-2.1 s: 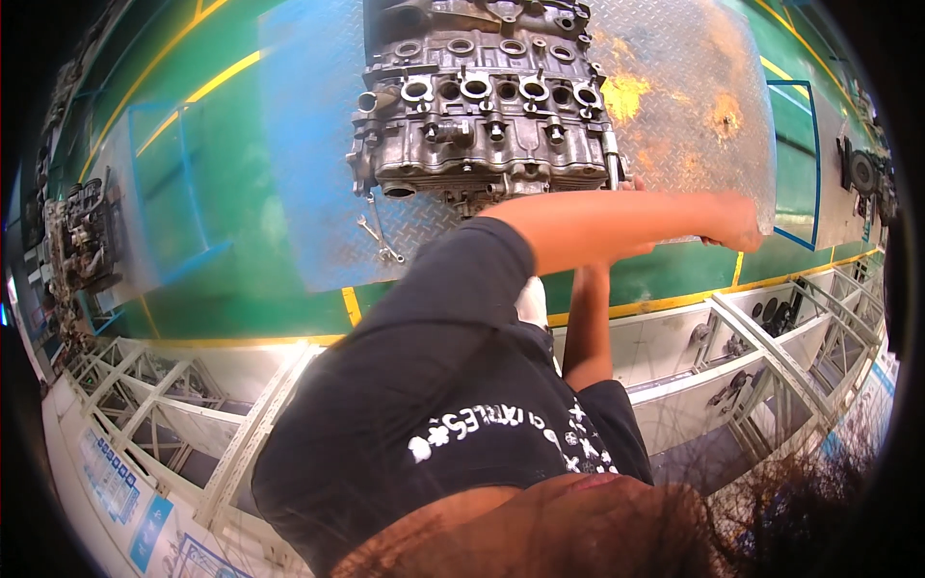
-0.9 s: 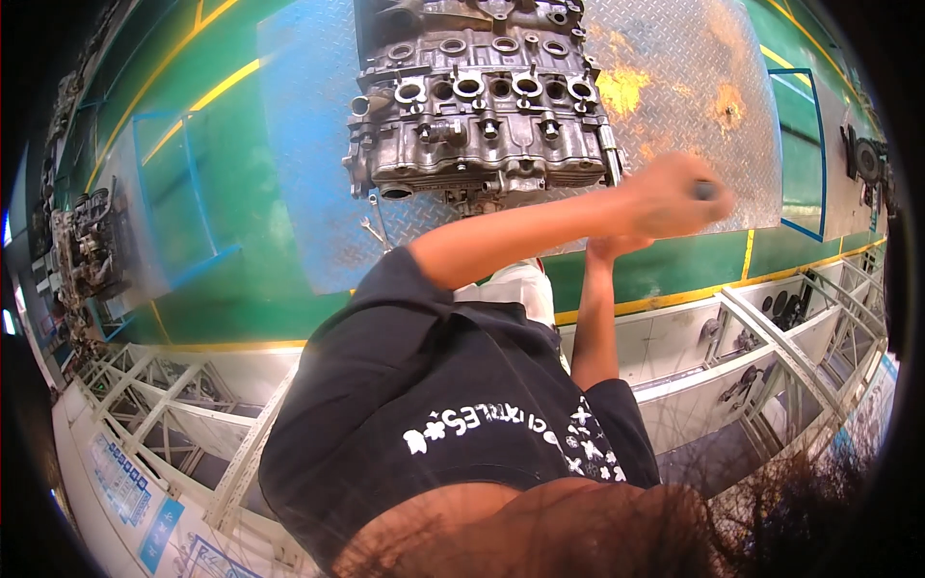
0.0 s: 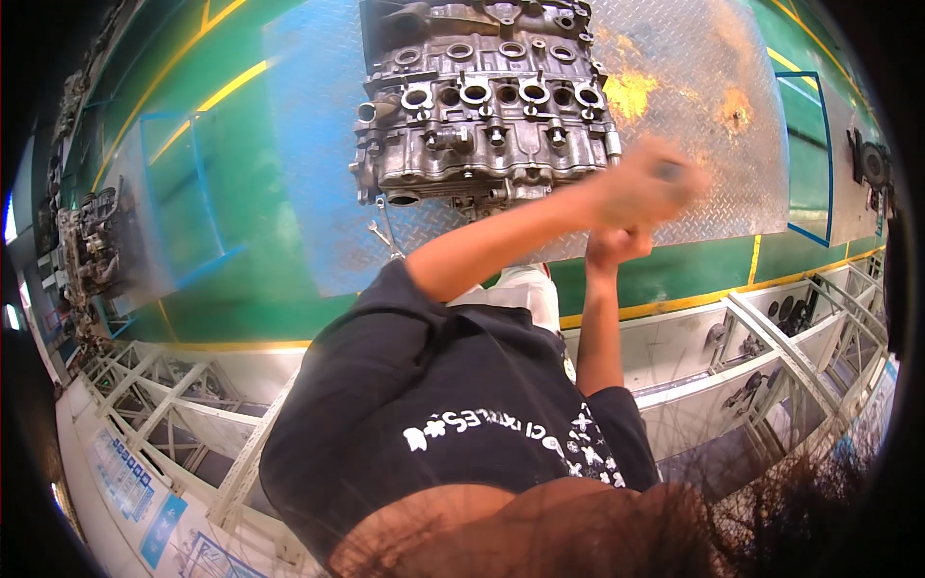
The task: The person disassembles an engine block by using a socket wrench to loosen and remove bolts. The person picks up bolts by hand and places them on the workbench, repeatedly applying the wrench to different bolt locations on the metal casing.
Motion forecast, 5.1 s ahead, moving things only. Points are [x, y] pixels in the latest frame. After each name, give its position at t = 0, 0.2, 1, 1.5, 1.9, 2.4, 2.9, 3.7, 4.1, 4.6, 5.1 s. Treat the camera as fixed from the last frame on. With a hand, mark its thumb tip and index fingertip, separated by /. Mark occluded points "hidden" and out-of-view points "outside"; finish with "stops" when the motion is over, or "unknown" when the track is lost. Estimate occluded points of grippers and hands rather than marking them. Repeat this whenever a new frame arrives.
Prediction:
ratchet socket wrench with dark grip: [643, 207] [578, 201] [572, 193] [664, 204] [584, 216] [661, 211] [605, 199] [589, 222] [675, 212] [573, 205] [669, 216]
left hand: [694, 193]/[662, 207] [540, 146]/[542, 199] [524, 129]/[520, 179] [758, 196]/[736, 206] [570, 184]/[554, 223] [755, 198]/[735, 203] [628, 188]/[598, 193] [565, 195]/[552, 233] [750, 208]/[718, 208] [537, 157]/[526, 205] [753, 217]/[727, 222]
right hand: [616, 198]/[638, 183] [598, 193]/[606, 168] [600, 190]/[609, 161] [640, 183]/[646, 172] [606, 196]/[612, 172] [639, 186]/[646, 173] [601, 195]/[608, 169] [609, 200]/[614, 178] [638, 180]/[641, 183] [599, 198]/[604, 169] [638, 186]/[644, 178]

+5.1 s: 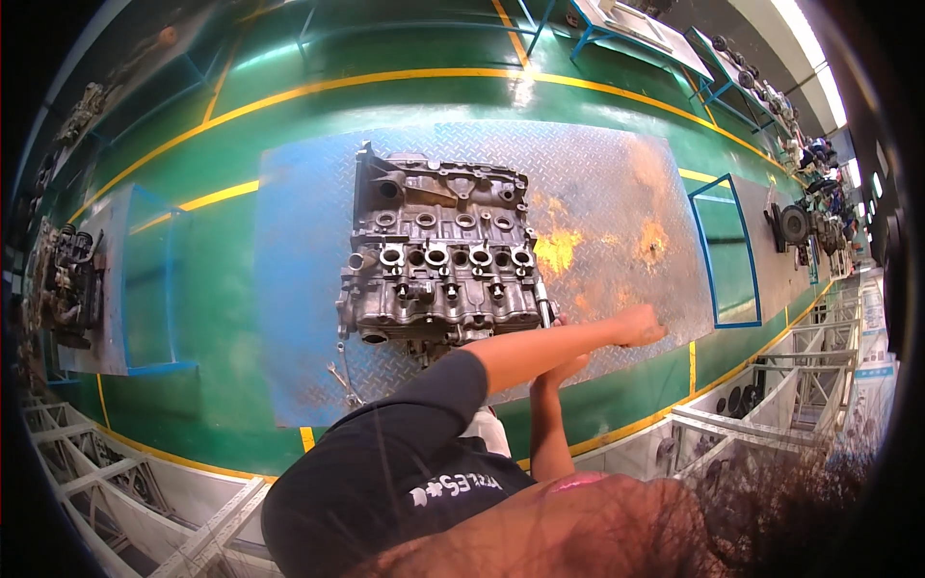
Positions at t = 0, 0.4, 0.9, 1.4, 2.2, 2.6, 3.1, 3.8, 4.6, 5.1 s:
ratchet socket wrench with dark grip: [593, 344] [533, 322] [589, 338] [591, 338] [585, 339] [613, 312] [548, 325] [520, 325] [509, 325] [491, 319]
left hand: [664, 325]/[643, 337] [534, 275]/[519, 314] [641, 326]/[623, 326] [436, 280]/[433, 271] [428, 280]/[427, 279] [441, 274]/[436, 273] [437, 280]/[433, 281] [425, 294]/[484, 312] [536, 261]/[515, 303] [497, 248]/[488, 292]
right hand: [564, 324]/[570, 318] [541, 329]/[544, 309] [575, 330]/[576, 319] [568, 331]/[570, 317] [563, 330]/[563, 320] [593, 314]/[585, 308] [534, 327]/[531, 315] [507, 332]/[508, 315] [506, 331]/[513, 318] [495, 332]/[497, 312]

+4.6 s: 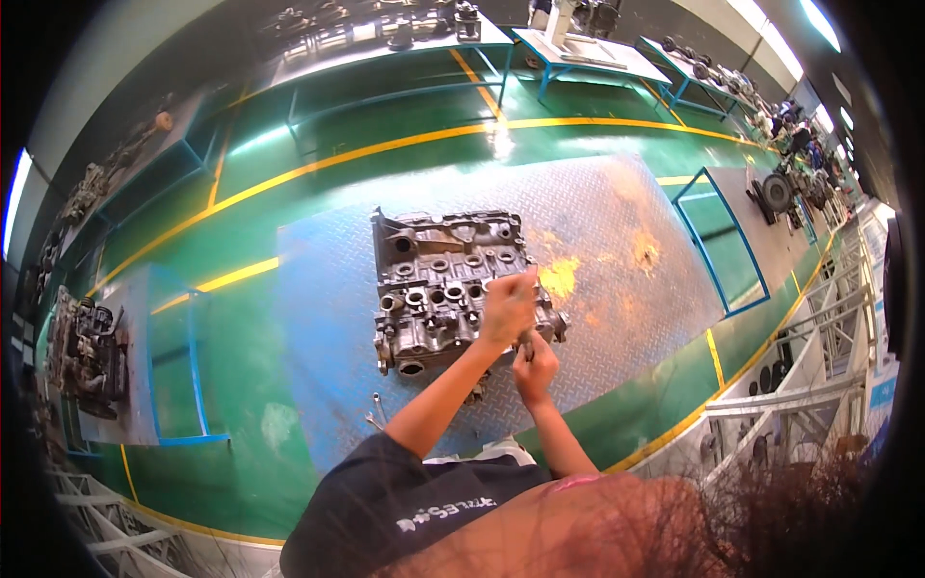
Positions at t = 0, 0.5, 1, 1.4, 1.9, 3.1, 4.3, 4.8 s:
ratchet socket wrench with dark grip: [525, 332] [508, 329] [556, 336] [490, 340] [520, 326] [538, 292] [562, 284] [548, 298]
long silver combination spanner: [380, 410] [380, 410] [380, 410] [380, 410] [380, 410] [380, 410] [380, 410] [395, 388]
silver combination spanner: [376, 423] [376, 423] [376, 423] [376, 423] [376, 423] [376, 423] [376, 423] [399, 400]
left hand: [534, 269]/[525, 308] [500, 263]/[500, 302] [623, 277]/[600, 293] [415, 321]/[436, 345] [493, 301]/[490, 321] [418, 557]/[426, 556] [407, 470]/[391, 468] [417, 394]/[382, 407]
right hand: [524, 343]/[528, 330] [515, 346]/[513, 327] [538, 333]/[539, 331] [526, 342]/[507, 326] [522, 336]/[517, 329] [526, 316]/[520, 312] [541, 314]/[532, 304] [535, 325]/[518, 319]

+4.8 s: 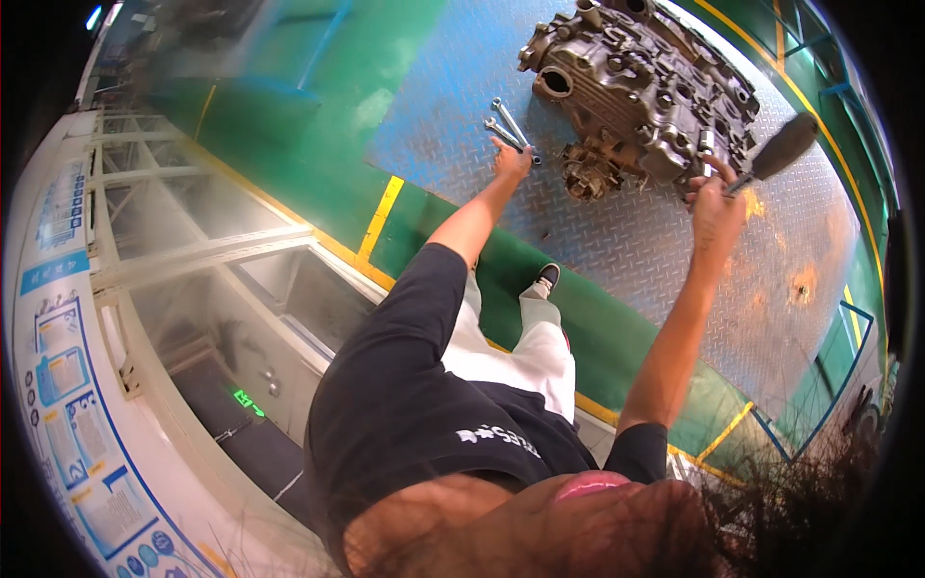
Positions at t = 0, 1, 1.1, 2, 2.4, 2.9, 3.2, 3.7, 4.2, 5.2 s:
ratchet socket wrench with dark grip: [752, 173] [746, 155] [752, 167] [764, 194] [746, 172] [758, 225] [751, 181] [762, 195] [751, 154] [719, 153]
long silver combination spanner: [512, 124] hidden hidden hidden hidden hidden hidden hidden hidden [512, 94]
silver combination spanner: [506, 136] hidden hidden hidden hidden hidden hidden hidden hidden [496, 103]
left hand: [527, 150]/[483, 133] [807, 74]/[801, 73] [835, 121]/[822, 138] [837, 180]/[827, 183] [825, 155]/[820, 165] [824, 263]/[822, 275] [805, 174]/[800, 188] [845, 249]/[820, 255] [814, 99]/[803, 123] outside/[804, 72]
right hand: [716, 181]/[705, 158] [699, 179]/[693, 166] [697, 182]/[692, 167] [737, 300]/[745, 305] [730, 250]/[729, 232] [740, 241]/[728, 192] [732, 204]/[715, 185] [743, 193]/[734, 159] [730, 164]/[734, 173] [709, 163]/[732, 159]

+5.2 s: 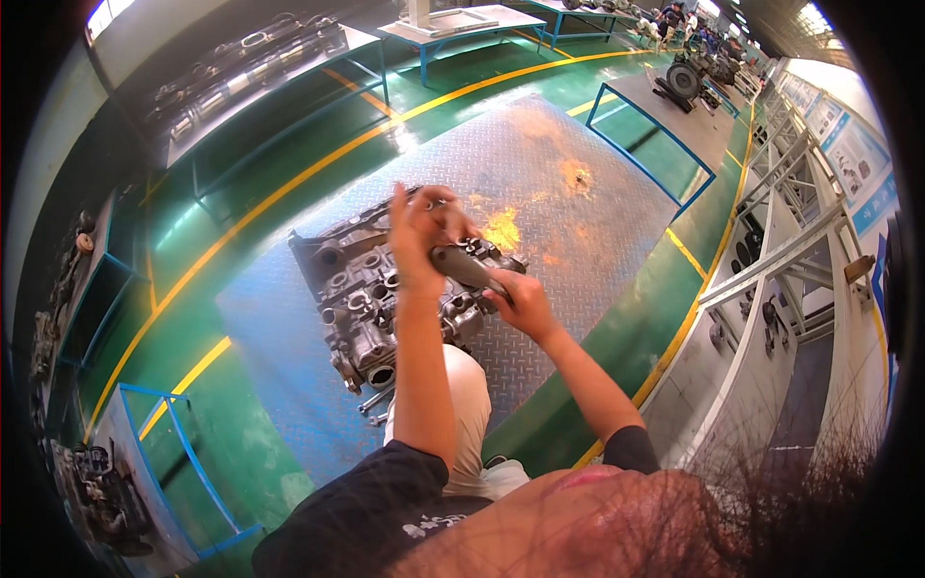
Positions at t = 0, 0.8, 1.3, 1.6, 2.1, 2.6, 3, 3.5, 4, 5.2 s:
ratchet socket wrench with dark grip: [480, 280] [549, 253] [485, 287] [521, 276] [484, 296] [523, 276] [538, 249] [524, 280] [523, 283] [468, 324]
left hand: [392, 186]/[451, 198] [316, 238]/[333, 230] [315, 238]/[335, 230] [319, 237]/[337, 226] [339, 226]/[356, 219] [352, 223]/[368, 218] [341, 227]/[356, 220] [359, 223]/[372, 218] stops
right hand: [485, 292]/[487, 271] [532, 266]/[517, 267] [479, 292]/[490, 284] [506, 295]/[505, 291] [509, 286]/[524, 258] [516, 287]/[529, 261] [527, 263]/[546, 233] [511, 290]/[539, 263] [512, 291]/[538, 265] [483, 319]/[473, 300]

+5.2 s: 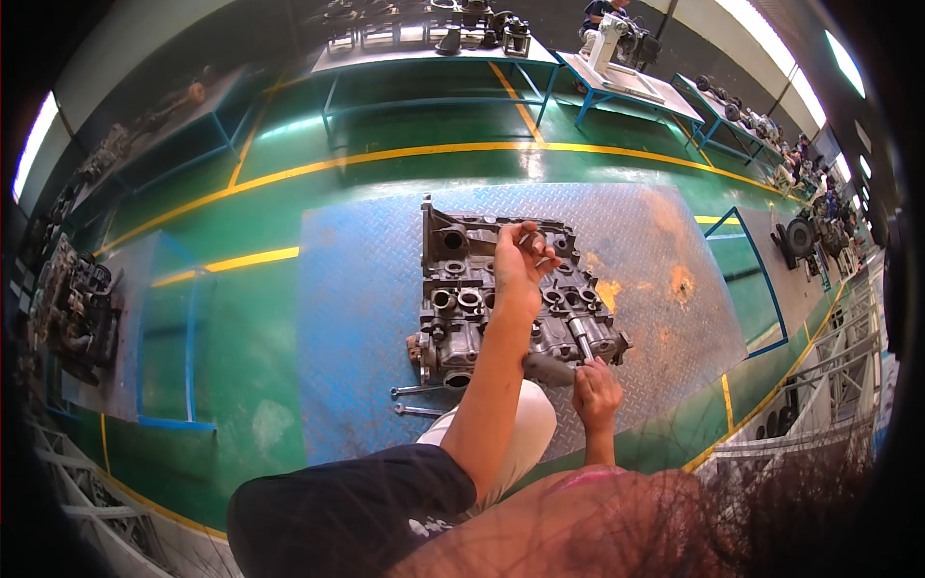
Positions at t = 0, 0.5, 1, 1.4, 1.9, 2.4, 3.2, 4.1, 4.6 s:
ratchet socket wrench with dark grip: [568, 374] [645, 353] [655, 348] [656, 342] [613, 368] [622, 370] [646, 382] stops
left hand: [516, 227]/[532, 227] [491, 225]/[507, 227] [450, 225]/[463, 225] [452, 225]/[463, 226] [454, 224]/[464, 224] [479, 230]/[489, 229] [535, 243]/[545, 245] unknown
right hand: [580, 376]/[588, 357] [628, 358]/[648, 343] [636, 353]/[661, 346] [636, 350]/[660, 341] [600, 369]/[627, 350] [609, 371]/[636, 355] [627, 382]/[645, 378] stops

